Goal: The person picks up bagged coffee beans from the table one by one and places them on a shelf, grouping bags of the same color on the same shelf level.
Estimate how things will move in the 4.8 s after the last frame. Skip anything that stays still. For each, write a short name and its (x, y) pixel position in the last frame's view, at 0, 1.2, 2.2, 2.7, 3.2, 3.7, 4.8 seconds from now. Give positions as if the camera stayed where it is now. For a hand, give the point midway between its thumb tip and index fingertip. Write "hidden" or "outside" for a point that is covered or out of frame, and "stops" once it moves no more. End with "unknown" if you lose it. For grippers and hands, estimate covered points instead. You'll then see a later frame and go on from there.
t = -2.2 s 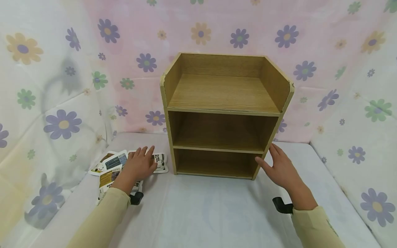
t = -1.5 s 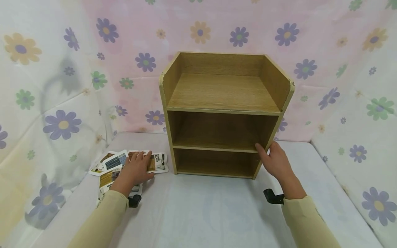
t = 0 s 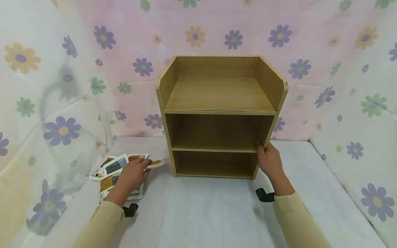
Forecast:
white and yellow coffee bag: (156, 164) (148, 158) (145, 150) (148, 145) (155, 136) (162, 129) (186, 106)
left hand: (147, 166) (139, 157) (136, 151) (137, 145) (143, 137) (148, 130) (172, 109)

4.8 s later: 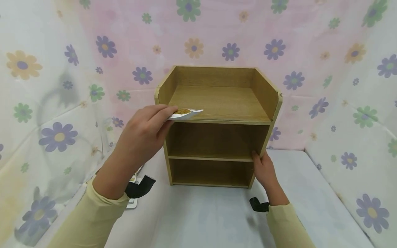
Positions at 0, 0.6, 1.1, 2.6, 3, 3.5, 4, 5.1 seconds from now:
white and yellow coffee bag: (184, 114) (190, 114) (193, 109) (195, 101) (194, 102) (192, 102) stops
left hand: (171, 116) (181, 114) (186, 111) (191, 104) (188, 108) (182, 112) (170, 124) (150, 140)

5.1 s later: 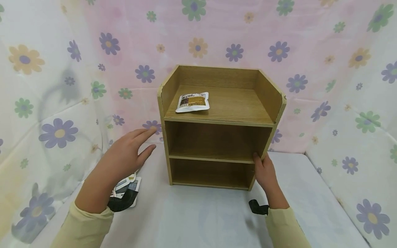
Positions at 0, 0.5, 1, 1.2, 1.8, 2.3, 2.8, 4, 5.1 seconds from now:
left hand: (152, 139) (143, 144) (137, 149) (134, 152) (128, 165) (124, 175) (119, 180) (110, 192) (107, 198)

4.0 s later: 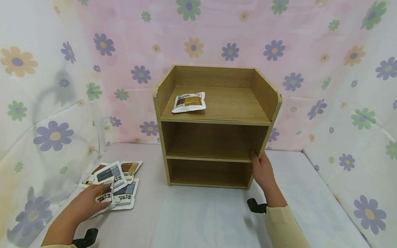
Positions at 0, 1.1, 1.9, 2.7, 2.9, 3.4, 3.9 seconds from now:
white and yellow coffee bag: (103, 194) (103, 196) (102, 190) (104, 179) (104, 179) (109, 176) (113, 176)
left hand: (108, 194) (104, 200) (97, 192) (96, 181) (95, 180) (102, 177) (106, 174)

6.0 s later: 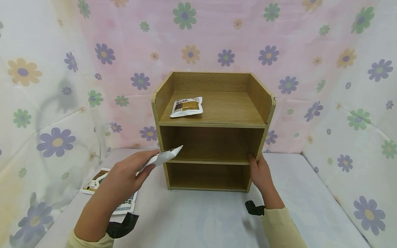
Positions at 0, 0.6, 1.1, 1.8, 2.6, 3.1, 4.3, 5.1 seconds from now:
white and yellow coffee bag: (163, 158) (175, 152) (188, 147) (205, 140) (222, 129) (231, 123) (242, 118) (244, 115)
left hand: (153, 160) (166, 155) (176, 149) (190, 143) (205, 132) (215, 125) (234, 119) (242, 120)

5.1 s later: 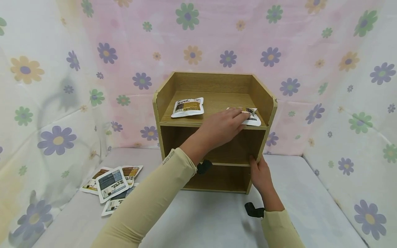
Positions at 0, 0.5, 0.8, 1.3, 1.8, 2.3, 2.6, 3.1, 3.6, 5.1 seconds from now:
left hand: (243, 121) (242, 115) (242, 114) (242, 115) (235, 119) (223, 124) (217, 129) (206, 134) (191, 141) (153, 161)

